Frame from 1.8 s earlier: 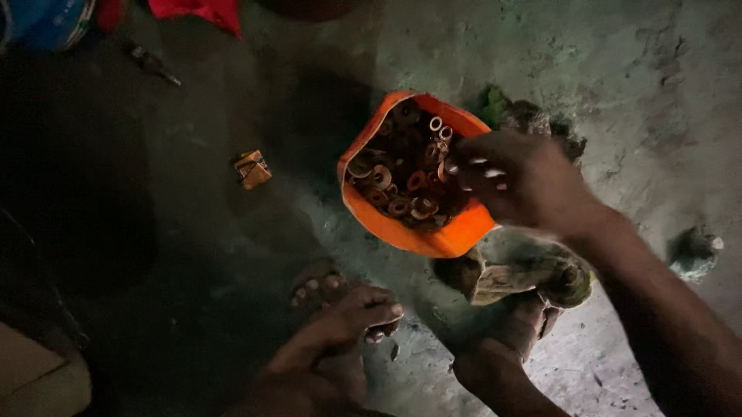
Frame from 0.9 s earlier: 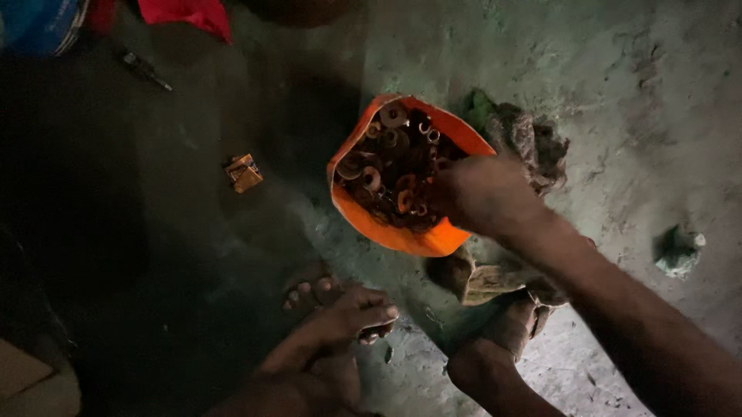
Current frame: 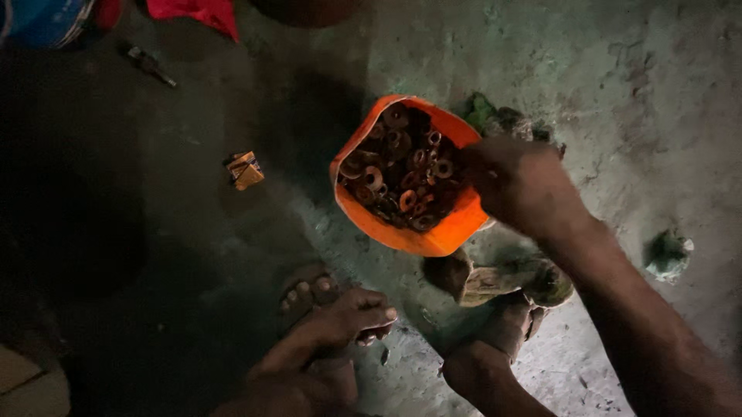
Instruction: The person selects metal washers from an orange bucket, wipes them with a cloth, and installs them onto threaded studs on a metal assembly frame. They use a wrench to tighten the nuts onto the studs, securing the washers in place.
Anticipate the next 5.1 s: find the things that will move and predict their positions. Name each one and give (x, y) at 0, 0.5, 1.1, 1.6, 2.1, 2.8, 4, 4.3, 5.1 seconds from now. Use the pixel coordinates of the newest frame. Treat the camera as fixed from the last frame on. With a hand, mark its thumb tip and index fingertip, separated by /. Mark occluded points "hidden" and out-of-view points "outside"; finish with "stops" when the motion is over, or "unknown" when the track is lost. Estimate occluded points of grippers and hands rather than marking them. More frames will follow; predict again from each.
handful of small washers: hidden hidden hidden hidden hidden hidden (330, 281) (339, 261) (354, 263)
small metal washer: hidden hidden hidden hidden hidden (423, 210) (397, 248) (401, 253) (412, 267)
left hand: (391, 311)/(383, 329) (394, 308)/(384, 327) (391, 308)/(379, 326) (388, 305)/(379, 324) (387, 302)/(383, 321) (385, 306)/(380, 321) (313, 260)/(356, 249) (298, 237)/(356, 202) (309, 236)/(372, 206)
right hand: (470, 167)/(464, 160) (449, 193)/(455, 190) (453, 208)/(446, 187) (444, 219)/(430, 188) (390, 160)/(388, 147) (429, 210)/(418, 192) (411, 254)/(397, 247) (447, 236)/(436, 257) (406, 278)/(405, 259)

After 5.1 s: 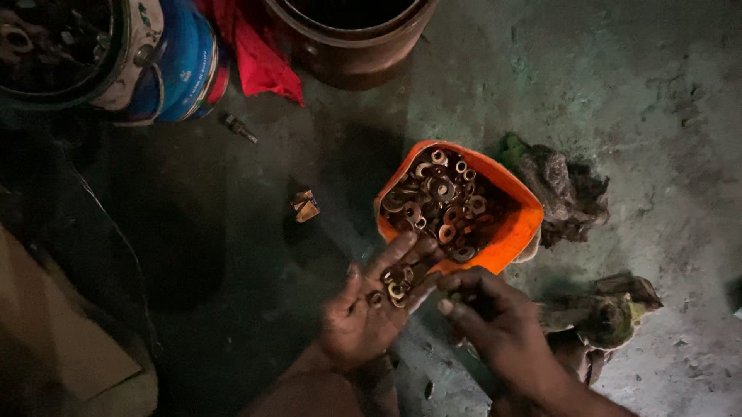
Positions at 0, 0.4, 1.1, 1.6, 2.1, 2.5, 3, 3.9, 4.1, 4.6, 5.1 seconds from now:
small metal washer: (452, 298) (428, 300) hidden hidden hidden hidden hidden hidden hidden hidden hidden
left hand: (354, 263)/(412, 237) (357, 267)/(416, 245) (380, 306)/(398, 321) (415, 343)/(422, 361) (391, 378)/(415, 349) (390, 361)/(408, 343) (426, 345)/(427, 366) stops
right hand: (447, 307)/(446, 290) (430, 309)/(430, 289) (416, 357)/(399, 326) (474, 267)/(452, 239) (456, 250)/(451, 231) (489, 246)/(482, 223) (426, 234)/(413, 207) (471, 263)/(476, 245) (487, 253)/(485, 236) (439, 199)/(461, 181) (486, 238)/(480, 224)

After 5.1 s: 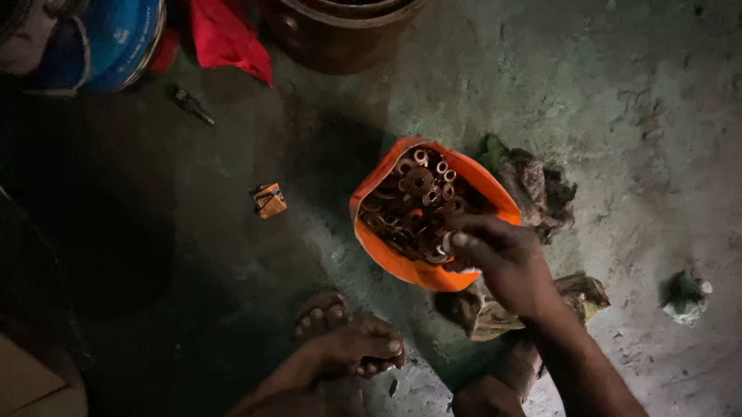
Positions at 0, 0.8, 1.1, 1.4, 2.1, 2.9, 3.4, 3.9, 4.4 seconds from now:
stack of large flat washers: hidden hidden hidden hidden hidden (454, 263) (514, 260) hidden hidden
left hand: (397, 342)/(395, 362) (401, 336)/(400, 355) (356, 377)/(378, 358) (387, 347)/(392, 359) (379, 337)/(386, 350) (406, 351)/(403, 356) (407, 359)/(397, 359) stops
right hand: (458, 238)/(452, 223) (416, 194)/(423, 174) (532, 225)/(519, 210) (580, 207)/(541, 209) (450, 216)/(453, 198) (471, 252)/(460, 241) (534, 227)/(497, 227) (433, 253)/(417, 243) (433, 247)/(430, 226)

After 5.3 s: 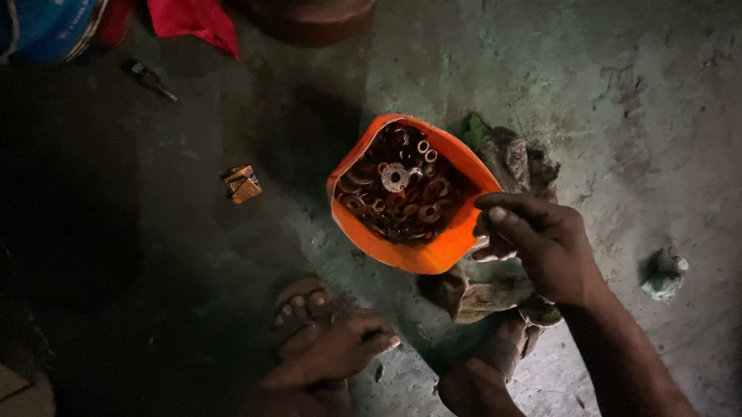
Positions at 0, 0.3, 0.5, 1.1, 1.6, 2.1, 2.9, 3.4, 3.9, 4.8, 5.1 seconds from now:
stack of large flat washers: hidden hidden hidden hidden hidden (446, 225) (466, 261) (442, 265) (413, 276) (372, 281) (262, 255)
left hand: (393, 341)/(392, 343) (395, 341)/(391, 344) (394, 341)/(389, 345) (399, 342)/(388, 346) (397, 340)/(385, 344) (398, 339)/(386, 345) (394, 297)/(395, 295) (392, 293)/(401, 279) (398, 296)/(392, 264) (387, 296)/(388, 276) (309, 276)/(316, 260)
right hand: (498, 214)/(482, 202) (477, 225)/(460, 185) (438, 227)/(426, 212) (451, 230)/(441, 225) (476, 213)/(457, 200) (467, 222)/(453, 214) (479, 231)/(433, 217) (495, 253)/(421, 219) (457, 303)/(398, 237) (440, 246)/(438, 201) (513, 324)/(506, 269)

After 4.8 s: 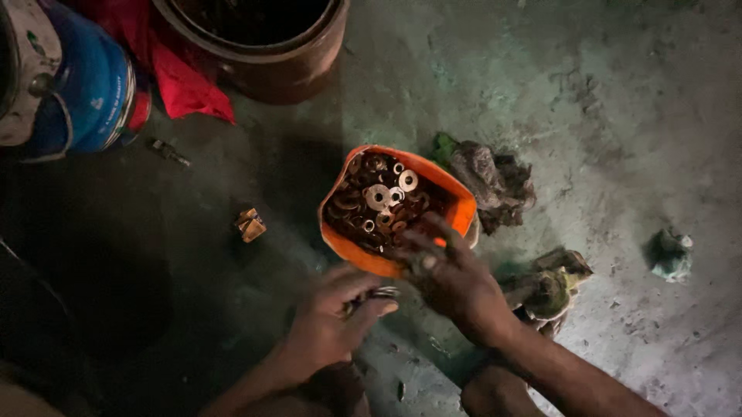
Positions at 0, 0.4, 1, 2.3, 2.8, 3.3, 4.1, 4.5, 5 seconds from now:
stack of large flat washers: (373, 295) (271, 282) hidden hidden hidden hidden hidden hidden hidden
left hand: (389, 308)/(388, 289) (313, 296)/(319, 282) (344, 349)/(328, 344) unknown
right hand: (432, 255)/(427, 215) (521, 323)/(506, 270) (478, 256)/(461, 214) unknown

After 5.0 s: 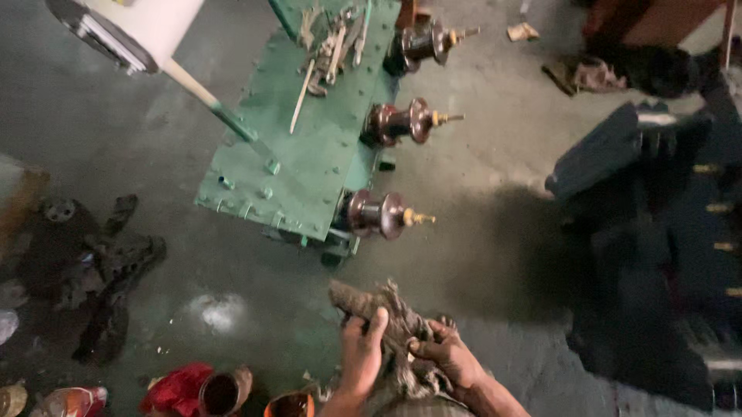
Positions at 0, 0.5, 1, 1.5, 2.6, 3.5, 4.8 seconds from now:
grey-brown wiping rag: (394, 334) (426, 358) (392, 363) (381, 371) (372, 366) (350, 393) (341, 400)
left hand: (382, 311)/(378, 334) (390, 333)/(404, 346) (353, 352)/(370, 358) (348, 361)/(367, 349) (320, 365)/(334, 365) (308, 416)/outside outside
right hand: (413, 342)/(402, 326) (449, 321)/(428, 342) (434, 352)/(398, 335) (431, 376)/(402, 362) (402, 356)/(386, 341) (363, 332)/(356, 347) (496, 284)/(486, 283)

